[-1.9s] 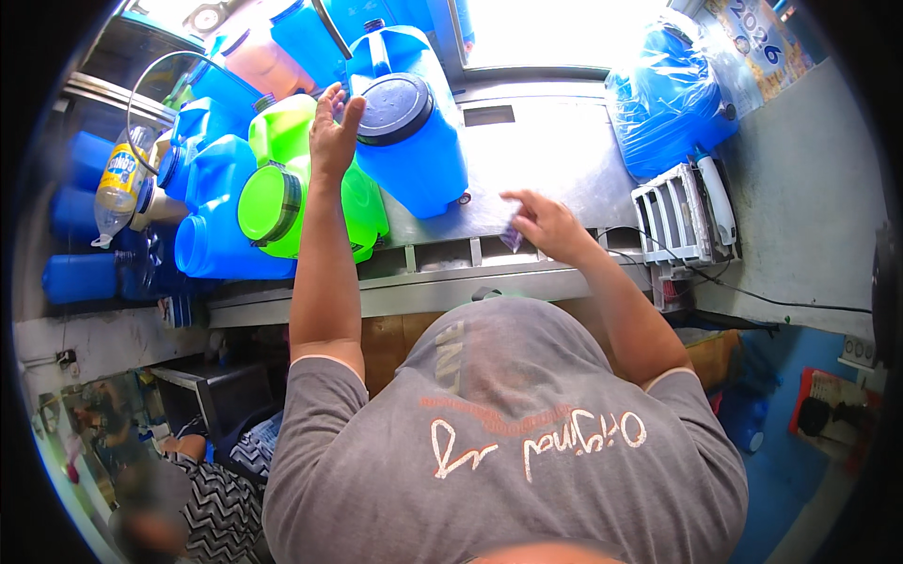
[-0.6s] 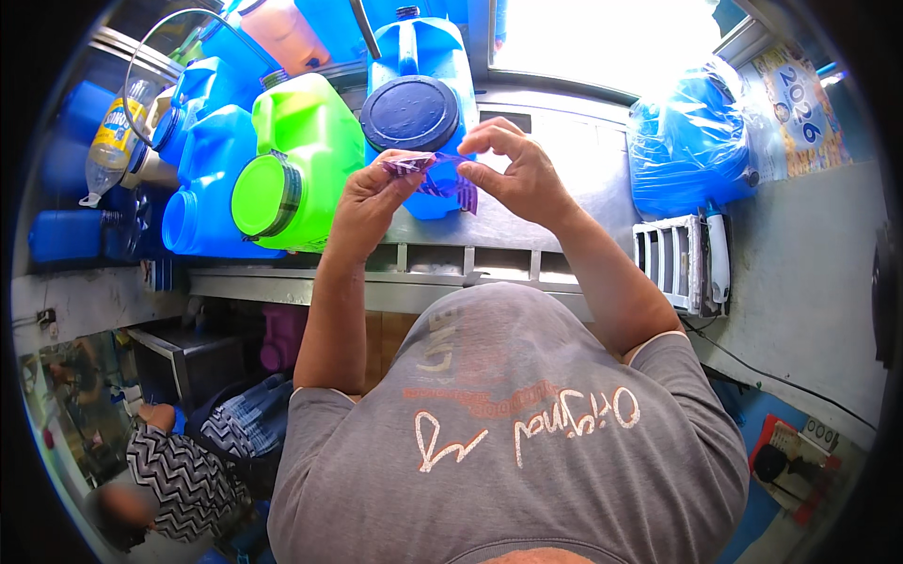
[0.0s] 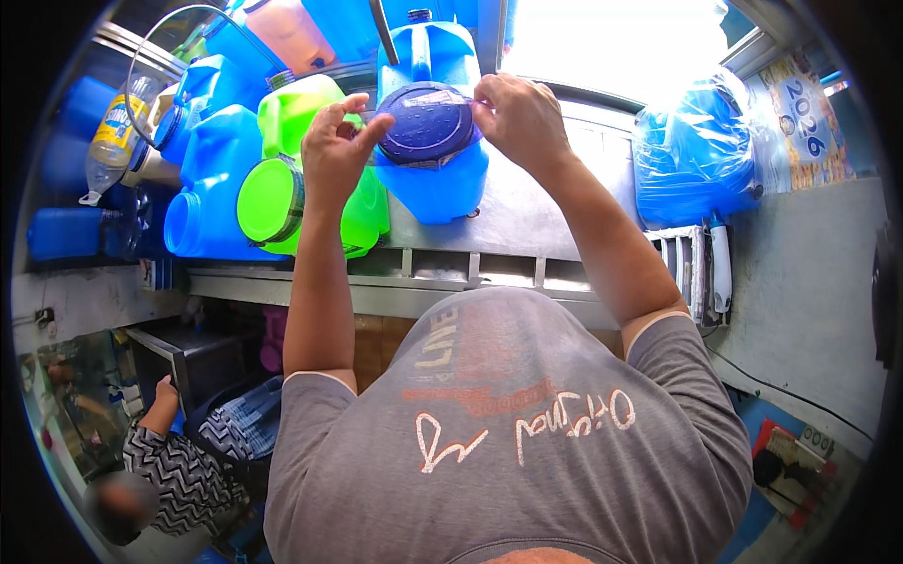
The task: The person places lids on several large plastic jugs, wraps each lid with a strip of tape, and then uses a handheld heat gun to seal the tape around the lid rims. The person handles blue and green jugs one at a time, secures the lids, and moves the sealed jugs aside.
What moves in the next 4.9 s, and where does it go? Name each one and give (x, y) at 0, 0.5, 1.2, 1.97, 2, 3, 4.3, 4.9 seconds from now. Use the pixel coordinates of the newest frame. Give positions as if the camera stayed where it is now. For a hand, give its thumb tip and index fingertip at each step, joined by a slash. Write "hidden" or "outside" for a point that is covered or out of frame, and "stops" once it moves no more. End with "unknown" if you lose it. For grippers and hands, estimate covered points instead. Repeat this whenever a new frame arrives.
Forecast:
white heat gun with blue nozzle: (721, 265) (721, 265) (717, 260) (575, 207) (573, 204) (574, 187) (578, 164) (591, 169)
left hand: (390, 124)/(367, 104) (422, 94)/(395, 65) (467, 153)/(455, 82) (461, 167)/(453, 72) (459, 167)/(450, 73) (454, 150)/(437, 72) stops
right hand: (477, 105)/(482, 102) (597, 113)/(606, 98) (707, 282)/(719, 273) (600, 246)/(587, 208) (597, 246)/(583, 207) (615, 223)/(572, 183) (608, 206)/(580, 162) (623, 207)/(595, 162)

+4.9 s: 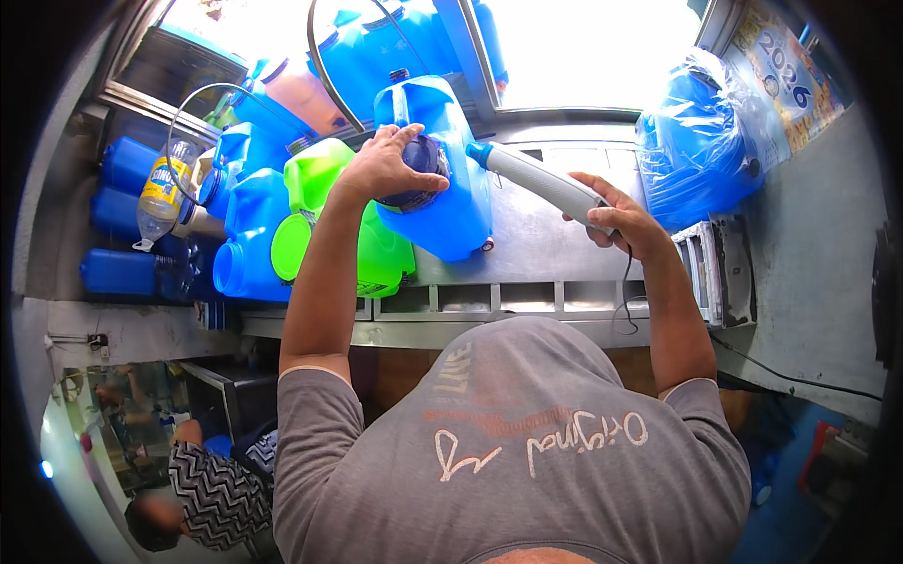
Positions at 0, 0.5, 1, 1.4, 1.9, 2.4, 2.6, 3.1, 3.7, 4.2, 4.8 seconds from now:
white heat gun with blue nozzle: (545, 183) (530, 173) (524, 159) (523, 147) (530, 157) (518, 166) (524, 163) (531, 160) (527, 164) (515, 180) (493, 190)
left hand: (443, 189)/(416, 127) (426, 184)/(382, 123) (432, 206)/(346, 168) (437, 208)/(343, 172) (447, 201)/(347, 183) (441, 202)/(358, 176) (439, 202)/(376, 174) (444, 196)/(400, 173) (445, 181)/(430, 179) (429, 206)/(382, 177) (426, 206)/(387, 180)
right hand: (592, 214)/(571, 178) (580, 207)/(558, 167) (575, 187)/(551, 147) (570, 167)/(546, 129) (590, 183)/(557, 141) (592, 192)/(542, 141) (601, 195)/(554, 145) (602, 192)/(564, 141) (597, 198)/(556, 150) (587, 213)/(550, 162) (568, 223)/(523, 167)

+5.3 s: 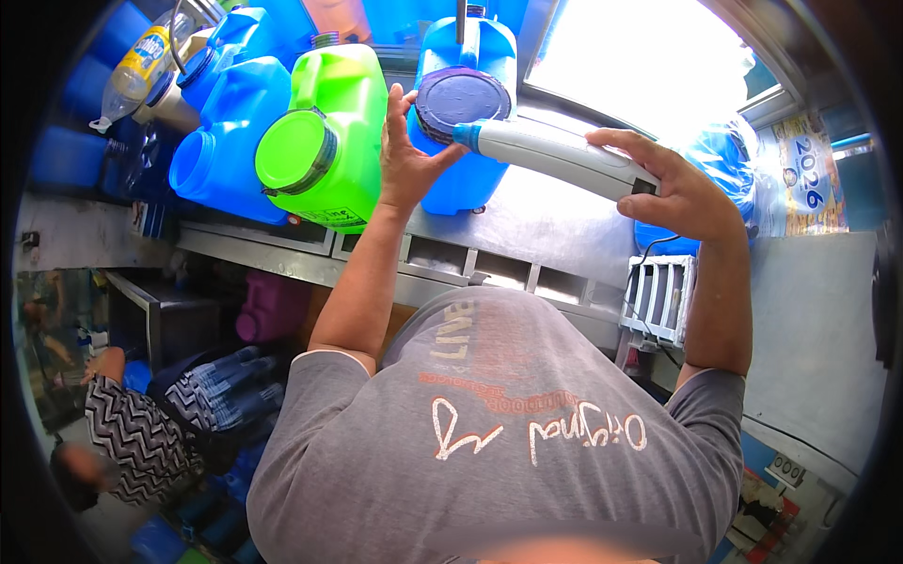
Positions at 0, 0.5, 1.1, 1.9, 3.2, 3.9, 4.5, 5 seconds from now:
white heat gun with blue nozzle: (556, 154) (525, 108) (546, 65) (528, 53) (579, 173) (583, 174) (576, 184) (572, 191)
left hand: (472, 150)/(394, 87) (472, 153)/(394, 81) (476, 159)/(398, 75) (386, 93)/(402, 58) (379, 77)/(400, 61) (367, 123)/(378, 91) (390, 90)/(390, 78) (399, 79)/(397, 66)
right hand: (631, 212)/(589, 140) (592, 150)/(552, 85) (600, 88)/(569, 45) (580, 65)/(553, 27) (632, 220)/(614, 169) (626, 226)/(609, 182) (619, 239)/(603, 192) (622, 235)/(605, 189)

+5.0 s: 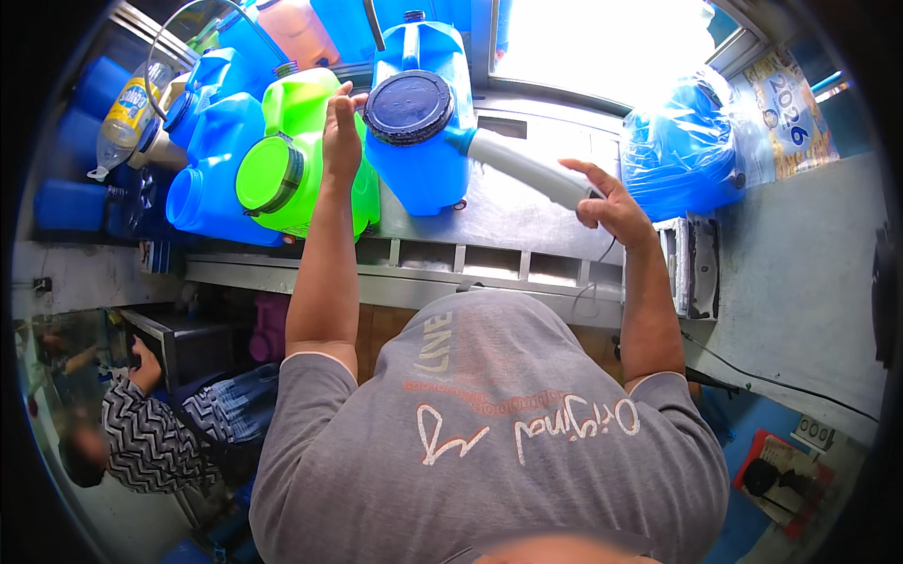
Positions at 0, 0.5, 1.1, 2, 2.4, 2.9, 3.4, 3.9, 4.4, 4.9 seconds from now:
white heat gun with blue nozzle: (525, 165) (537, 147) (510, 185) (525, 158) (523, 165) (509, 186) (461, 185) (411, 173) (381, 166) (380, 164)
left hand: (341, 93)/(347, 82) (337, 89)/(354, 77) (349, 87)/(367, 76) (347, 91)/(359, 76) (338, 102)/(356, 84) (335, 106)/(355, 85) (298, 159)/(260, 110) (308, 179)/(281, 117) (300, 187)/(286, 123) (296, 195)/(292, 130)
right hand: (581, 199)/(562, 158) (582, 195)/(566, 155) (567, 217)/(547, 175) (569, 210)/(556, 166) (565, 220)/(554, 172) (551, 242)/(543, 188) (516, 245)/(502, 186) (458, 224)/(450, 171) (419, 209)/(410, 160) (416, 204)/(406, 157)

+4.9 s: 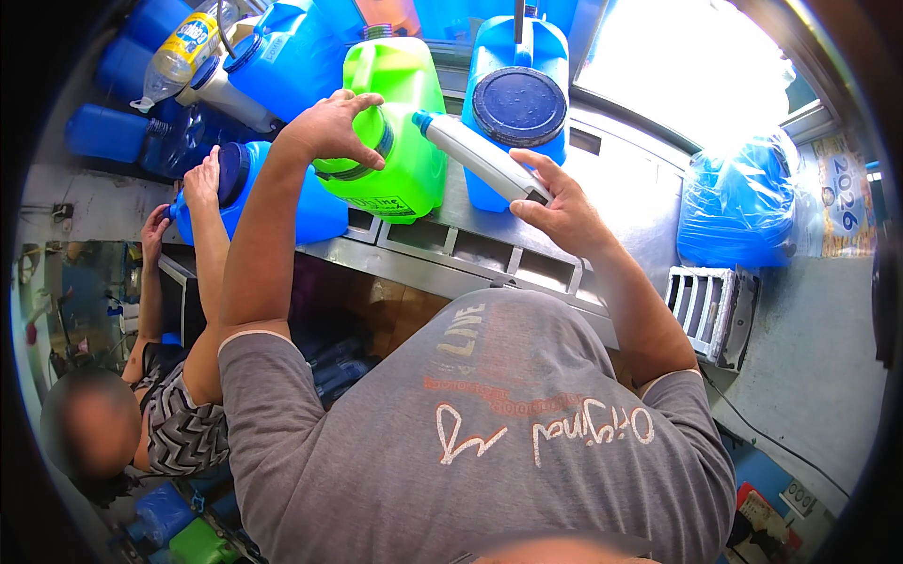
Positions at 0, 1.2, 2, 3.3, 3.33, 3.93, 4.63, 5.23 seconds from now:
white heat gun with blue nozzle: (481, 158) (467, 149) (468, 141) (450, 180) (449, 183) (479, 160) (471, 156) (470, 152)
left hand: (374, 166)/(378, 96) (373, 162)/(376, 96) (355, 182)/(315, 131) (373, 180)/(307, 141) (374, 180)/(306, 141) (384, 179)/(304, 145) stops
right hand: (513, 209)/(509, 157) (504, 199)/(497, 147) (508, 189)/(498, 134) (519, 222)/(481, 156) (518, 223)/(478, 157) (555, 208)/(518, 138) (544, 197)/(506, 132) (541, 190)/(500, 127)

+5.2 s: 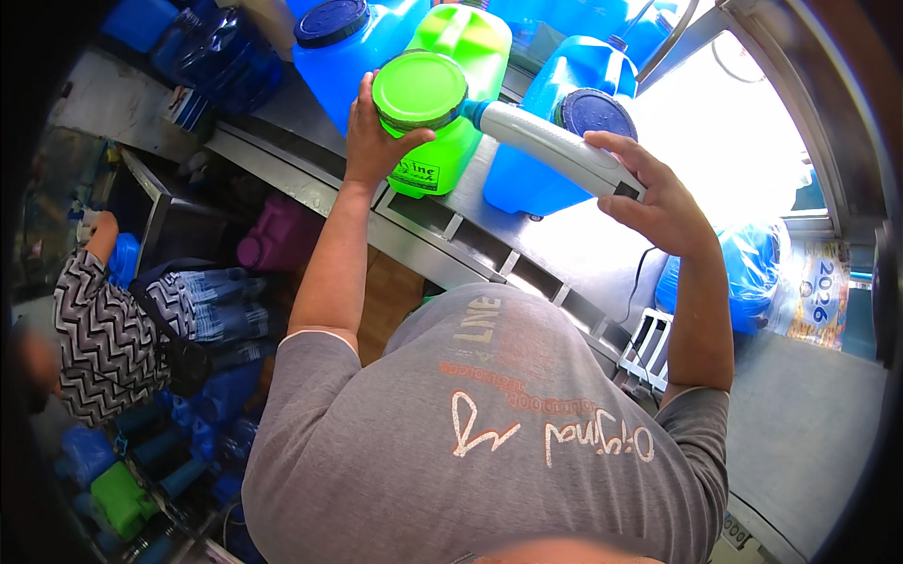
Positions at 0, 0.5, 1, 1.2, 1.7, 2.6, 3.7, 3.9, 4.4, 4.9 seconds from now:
white heat gun with blue nozzle: (553, 148) (528, 154) (485, 134) (466, 109) (523, 75) (508, 40) (525, 173) (504, 189) (524, 183) (479, 209)
left hand: (436, 139)/(367, 74) (439, 143)/(366, 76) (445, 142)/(370, 76) (447, 145)/(371, 77) (449, 144)/(369, 64) (447, 146)/(368, 62) (350, 95)/(347, 70) (342, 109)/(343, 81) (359, 50)/(396, 33) (355, 63)/(391, 41)
right hand: (606, 206)/(588, 139) (592, 209)/(566, 136) (554, 186)/(515, 112) (531, 149)/(494, 86) (577, 113)/(554, 55) (552, 48)/(527, 14) (559, 224)/(555, 174) (544, 236)/(538, 190) (546, 243)/(550, 199) (502, 281)/(519, 230)

